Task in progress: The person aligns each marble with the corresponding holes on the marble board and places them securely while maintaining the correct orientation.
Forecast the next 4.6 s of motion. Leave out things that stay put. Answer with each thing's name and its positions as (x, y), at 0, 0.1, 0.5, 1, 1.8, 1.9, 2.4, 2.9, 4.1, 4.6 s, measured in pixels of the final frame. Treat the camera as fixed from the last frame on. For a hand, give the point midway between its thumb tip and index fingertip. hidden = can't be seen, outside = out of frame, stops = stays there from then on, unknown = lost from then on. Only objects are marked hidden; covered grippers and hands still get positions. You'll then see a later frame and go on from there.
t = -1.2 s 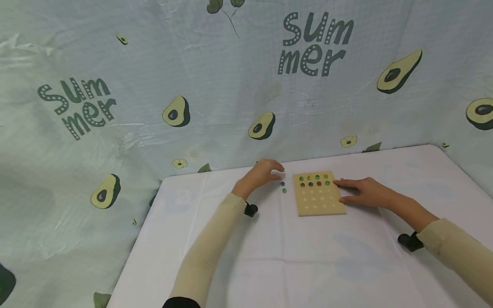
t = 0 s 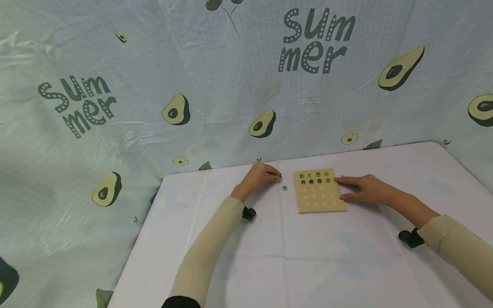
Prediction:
blue glass marble: (280, 178) (280, 177) (280, 174) (282, 175) (284, 176) (285, 176) (290, 177) (293, 182) (304, 189) (304, 188)
left hand: (277, 177) (277, 177) (277, 175) (279, 176) (281, 177) (281, 178) (287, 179) (291, 182) (302, 190) (299, 189)

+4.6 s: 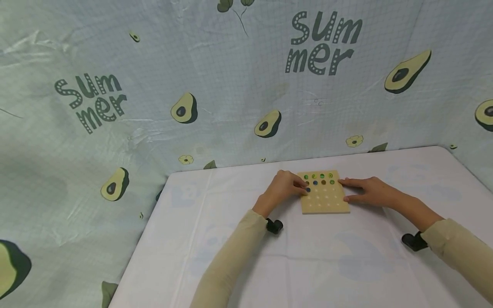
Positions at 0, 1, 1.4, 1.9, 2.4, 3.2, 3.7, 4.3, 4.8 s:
green glass marble: hidden (289, 188) (290, 187) (297, 185) (306, 182) (311, 182) (313, 183) (316, 187) (316, 189)
left hand: (304, 190) (286, 188) (287, 189) (293, 185) (303, 183) (307, 182) (309, 185) (312, 189) (312, 190)

